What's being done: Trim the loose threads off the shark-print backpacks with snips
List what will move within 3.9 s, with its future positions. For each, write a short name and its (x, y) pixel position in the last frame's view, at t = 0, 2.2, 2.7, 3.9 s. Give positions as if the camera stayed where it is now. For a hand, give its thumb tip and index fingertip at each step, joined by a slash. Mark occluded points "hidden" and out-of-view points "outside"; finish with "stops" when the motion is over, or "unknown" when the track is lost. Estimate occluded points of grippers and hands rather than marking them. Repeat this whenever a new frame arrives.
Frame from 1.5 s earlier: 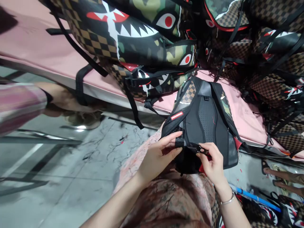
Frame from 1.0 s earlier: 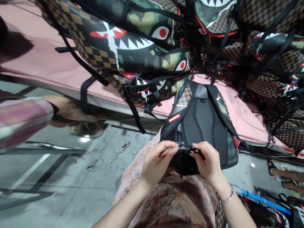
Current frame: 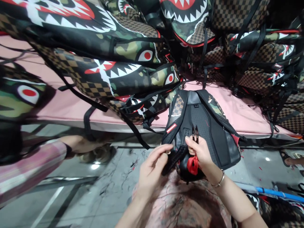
shark-print backpack with black padded back: (199, 132) (189, 120) (185, 121) (185, 122)
black thread snips with red ribbon: (195, 136) (232, 147) (208, 157) (211, 147)
left hand: (169, 153)/(172, 151) (160, 141)/(178, 133) (196, 151)/(192, 137) (197, 141)/(196, 145)
right hand: (185, 138)/(191, 145) (225, 150)/(226, 145) (197, 158)/(195, 156) (213, 150)/(211, 147)

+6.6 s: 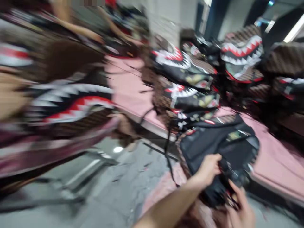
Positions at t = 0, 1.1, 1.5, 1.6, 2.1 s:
black thread snips with red ribbon: (232, 200) (238, 174) (246, 176) (241, 175) (246, 162)
left hand: (226, 154)/(228, 162) (228, 159)/(229, 164) (229, 159)/(231, 164) (230, 160)/(231, 164) (235, 165)/(230, 158)
right hand: (231, 198)/(233, 183) (240, 178)/(238, 175) (239, 178)/(242, 168) (231, 175)/(236, 165) (236, 157)/(236, 164)

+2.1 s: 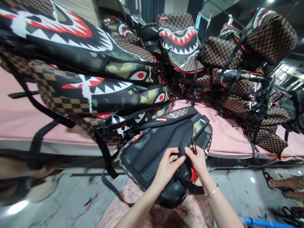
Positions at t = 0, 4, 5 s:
shark-print backpack with black padded back: (165, 152) (170, 146) (173, 146)
black thread snips with red ribbon: (194, 149) (198, 169) (197, 173)
left hand: (184, 157)/(180, 152) (187, 172)/(188, 168) (190, 163)/(185, 176)
right hand: (185, 149)/(187, 155) (187, 174)/(190, 174) (189, 175)/(191, 176)

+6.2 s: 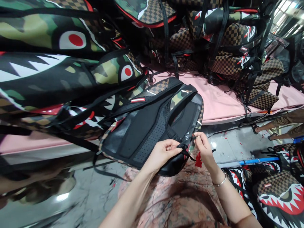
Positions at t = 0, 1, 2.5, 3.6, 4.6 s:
black thread snips with red ribbon: (194, 143) (188, 149) (188, 149) (192, 143) (197, 139)
left hand: (184, 150)/(181, 148) (183, 150)/(181, 148) (183, 137)/(171, 143) (181, 137)/(179, 146) (178, 167)/(186, 160)
right hand: (195, 139)/(192, 138) (189, 153)/(187, 151) (190, 156)/(188, 149) (188, 144)/(187, 140) (189, 146)/(192, 154)

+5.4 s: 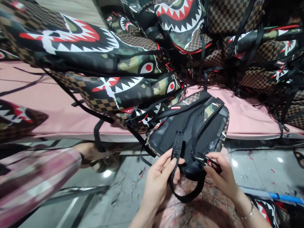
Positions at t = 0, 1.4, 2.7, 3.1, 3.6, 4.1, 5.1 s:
shark-print backpack with black padded back: (189, 132) (190, 131) (198, 128) (189, 127) (190, 123) (189, 124) (195, 127)
black thread snips with red ribbon: (211, 163) (201, 149) (230, 141) (236, 136) (236, 131) (233, 129) (229, 128)
left hand: (178, 159)/(176, 150) (186, 164)/(185, 161) (185, 145)/(186, 160) (225, 121)/(227, 122) (225, 120)/(227, 120) (225, 117)/(224, 119) (194, 123)/(193, 121)
right hand: (208, 167)/(206, 159) (197, 151)/(198, 147) (232, 143)/(228, 142) (236, 137)/(235, 136) (236, 132)/(235, 132) (234, 130)/(232, 130) (228, 126)/(227, 125)

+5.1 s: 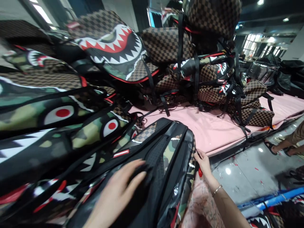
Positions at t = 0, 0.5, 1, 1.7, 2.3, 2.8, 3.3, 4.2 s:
shark-print backpack with black padded back: (150, 177) (143, 179) (120, 148) hidden hidden (124, 170) hidden outside
black thread snips with red ribbon: (198, 155) (202, 146) (169, 177) (137, 210) (128, 187) (187, 141) (126, 141) (97, 149)
right hand: (195, 153)/(195, 151) (193, 146)/(192, 144) (144, 180)/(139, 166) outside/(125, 194) (117, 199)/(114, 187) (181, 142)/(184, 140) (98, 148)/(124, 130) (87, 160)/(79, 152)

